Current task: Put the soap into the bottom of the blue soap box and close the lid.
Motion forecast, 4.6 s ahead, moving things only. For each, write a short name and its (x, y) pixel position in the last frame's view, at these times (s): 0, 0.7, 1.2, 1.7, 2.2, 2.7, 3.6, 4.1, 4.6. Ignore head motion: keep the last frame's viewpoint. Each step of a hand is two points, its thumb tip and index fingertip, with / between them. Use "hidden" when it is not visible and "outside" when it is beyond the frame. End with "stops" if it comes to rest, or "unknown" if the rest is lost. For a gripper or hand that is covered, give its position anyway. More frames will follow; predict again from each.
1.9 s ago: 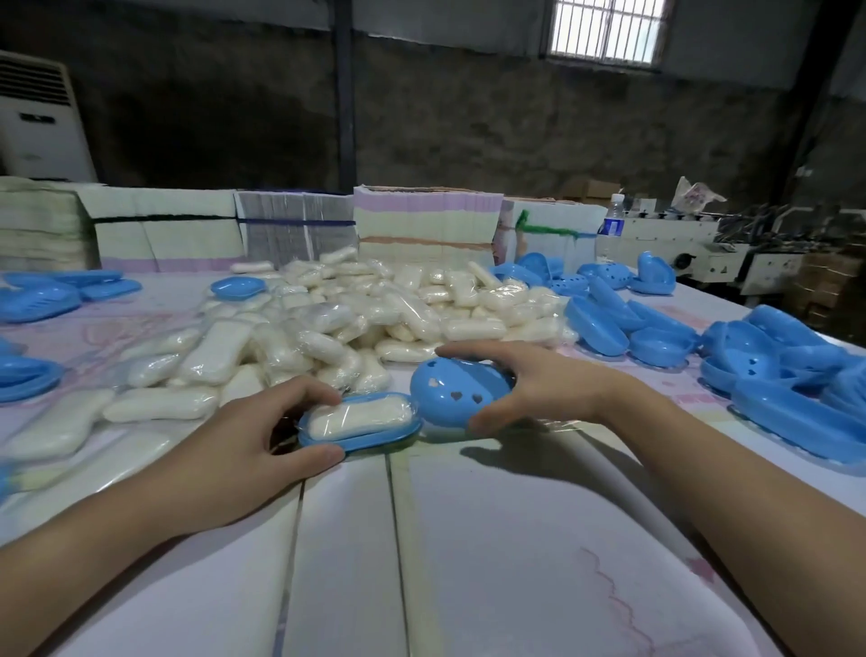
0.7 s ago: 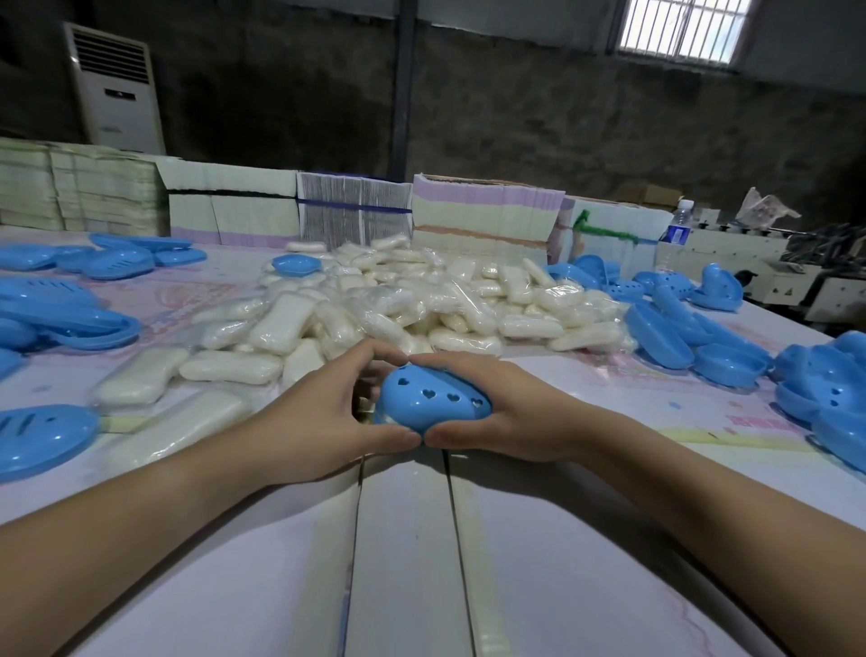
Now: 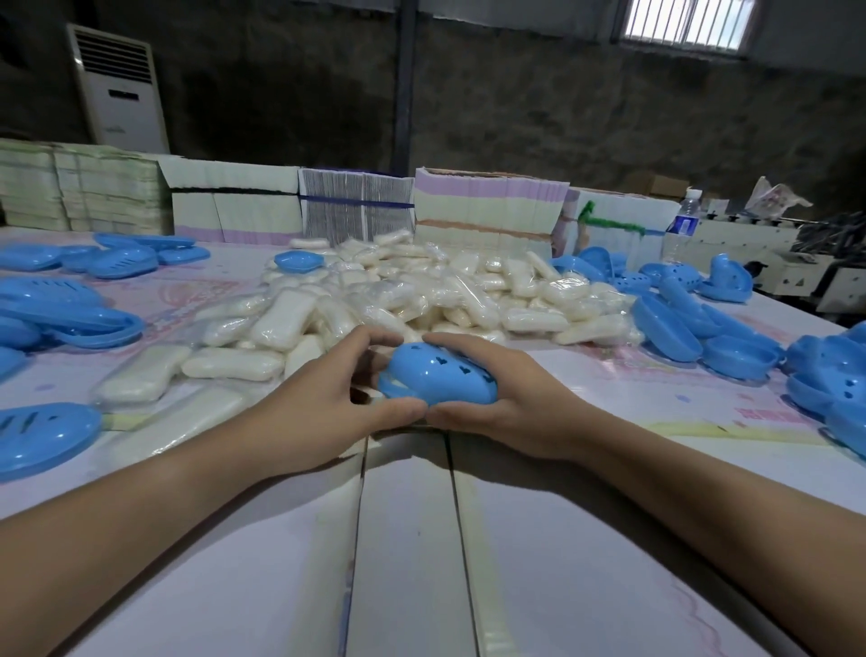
blue soap box lid with heart holes: (438, 374) (437, 364) (446, 362) (439, 360) (519, 327) hidden hidden outside outside
blue slotted soap box bottom: (394, 389) (398, 364) (428, 380) (438, 391) (509, 353) hidden hidden outside outside
left hand: (423, 404)/(412, 343) (417, 375)/(426, 341) (406, 367)/(417, 341) (414, 400)/(425, 347) (406, 396)/(410, 346) unknown
right hand: (422, 409)/(418, 333) (416, 391)/(416, 317) (435, 419)/(424, 323) (443, 410)/(421, 337) (513, 335)/(496, 300) unknown

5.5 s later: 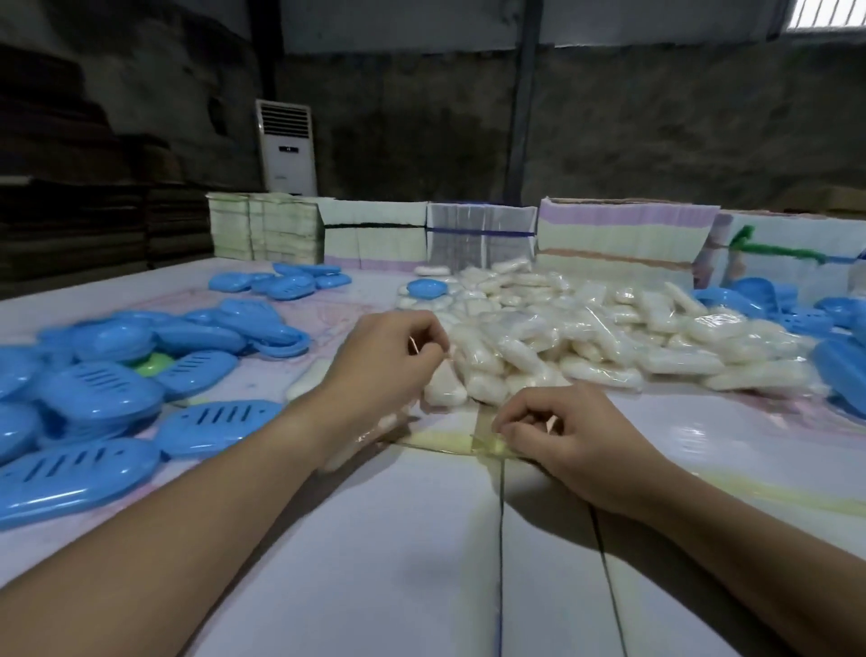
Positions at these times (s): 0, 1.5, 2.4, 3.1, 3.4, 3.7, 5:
blue slotted soap box bottom: hidden (566, 459) (522, 440) (522, 438) (524, 449) (523, 450) (546, 452)
wrapped white soap bar: hidden hidden hidden (552, 393) (515, 419) (524, 428) (544, 430)
left hand: (430, 344)/(448, 354) (562, 473)/(591, 444) (523, 461)/(508, 460) (526, 469)/(505, 355) (523, 469)/(513, 380) (517, 466)/(515, 407) (540, 471)/(508, 398)
right hand: (504, 428)/(494, 441) (547, 377)/(534, 363) (523, 385)/(524, 334) (574, 357)/(598, 382) (537, 378)/(593, 423) (569, 432)/(569, 423) (590, 442)/(585, 420)

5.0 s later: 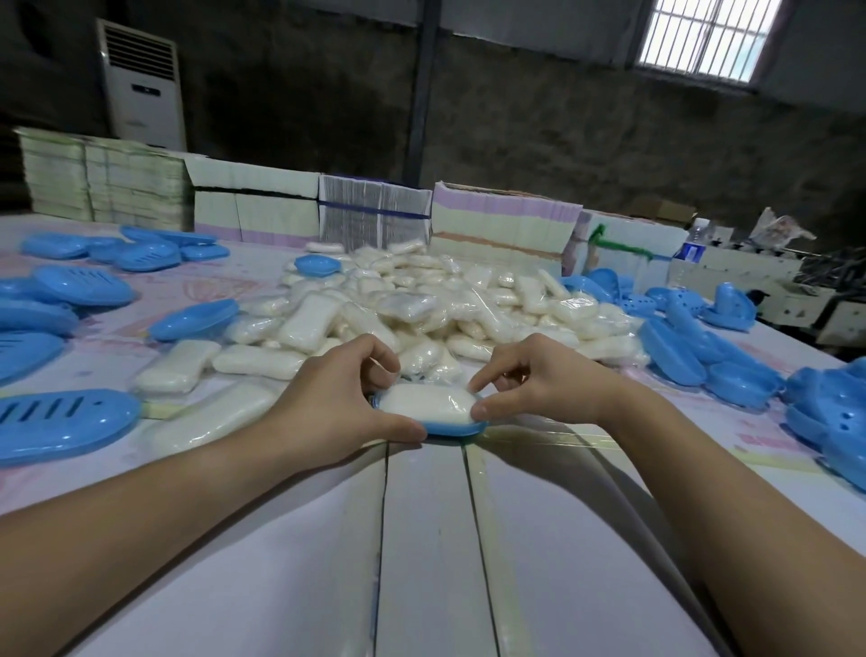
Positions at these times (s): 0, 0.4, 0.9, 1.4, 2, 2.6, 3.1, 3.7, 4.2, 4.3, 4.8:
wrapped white soap bar: (429, 404) (429, 402) (436, 403) (438, 405) (426, 406) (434, 405) (455, 406) hidden hidden hidden hidden
blue soap box lid with heart holes: (740, 386) (740, 386) (740, 386) (740, 386) (699, 350) (648, 305) (434, 365) (436, 392) stops
left hand: (424, 442)/(396, 375) (424, 438)/(400, 393) (426, 437)/(414, 382) (420, 445)/(415, 375) (406, 444)/(391, 374) (415, 452)/(403, 376) (430, 414)/(416, 338) (426, 431)/(424, 354) (422, 431)/(425, 359) stops
right hand: (469, 412)/(467, 392) (472, 407)/(464, 392) (507, 372)/(499, 368) (580, 357)/(570, 354) (709, 389)/(720, 375) (650, 307)/(654, 276) (481, 341)/(457, 329) (450, 406)/(438, 359) (449, 420)/(439, 365) (447, 420)/(438, 363) (453, 418)/(446, 368)

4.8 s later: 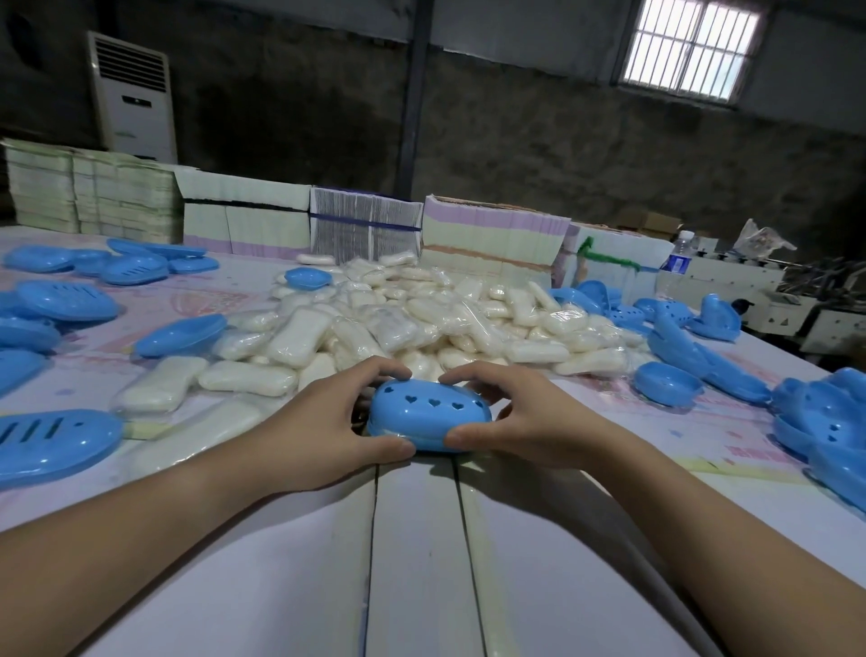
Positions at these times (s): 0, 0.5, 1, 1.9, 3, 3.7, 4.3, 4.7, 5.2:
blue slotted soap box bottom: (428, 446) (429, 444) (425, 433) (432, 412) hidden hidden outside outside hidden
blue soap box lid with heart holes: (429, 412) (429, 412) (425, 406) (433, 385) hidden hidden outside outside hidden
left hand: (412, 450)/(415, 380) (416, 453)/(419, 379) (413, 436)/(418, 382) (416, 428)/(415, 377) unknown

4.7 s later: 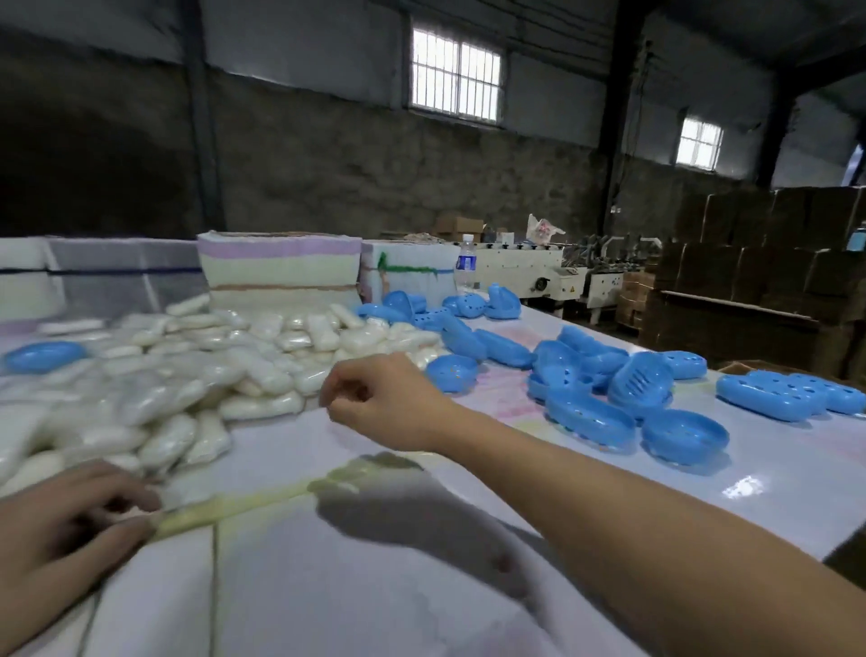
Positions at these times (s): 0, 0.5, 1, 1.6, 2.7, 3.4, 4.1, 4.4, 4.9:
blue slotted soap box bottom: outside outside outside outside (72, 534) (89, 546) (91, 553) (84, 552) (97, 560)
wrapped white soap bar: outside outside outside outside outside outside outside outside (59, 534)

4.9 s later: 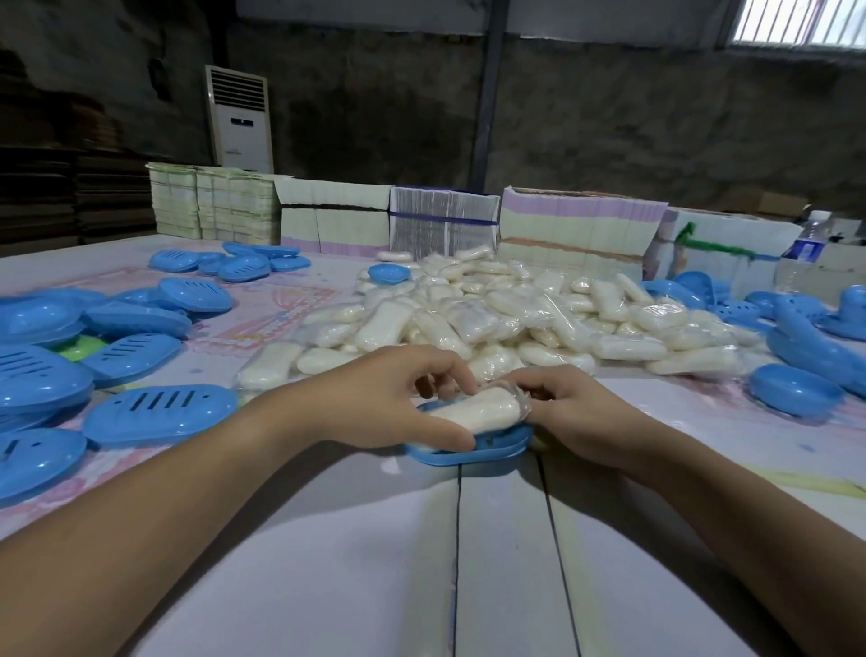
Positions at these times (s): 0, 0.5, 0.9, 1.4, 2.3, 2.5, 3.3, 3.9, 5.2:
blue slotted soap box bottom: (471, 442) (496, 442) (497, 443) (496, 443) (516, 439) (518, 439) (519, 444) (472, 427) hidden
wrapped white soap bar: (476, 412) (495, 427) (497, 424) (495, 425) (517, 425) (519, 424) (497, 423) hidden hidden
blue soap box lid with heart holes: (794, 390) (794, 390) (794, 390) (794, 390) (776, 376) (770, 372) (593, 395) (554, 422) (546, 426)
left hand: (474, 437)/(483, 394) (459, 451)/(474, 401) (464, 452)/(477, 396) (464, 456)/(477, 401) (479, 465)/(494, 394) (482, 465)/(499, 398) (496, 464)/(506, 408) (501, 458)/(511, 402) (509, 473)/(519, 394)
right hand: (500, 409)/(483, 408) (547, 396)/(505, 396) (545, 439)/(530, 415) (537, 435)/(523, 416) (752, 400)/(739, 373) (732, 385)/(716, 375) (573, 372)/(564, 344) (533, 474)/(514, 376) (514, 465)/(495, 381)

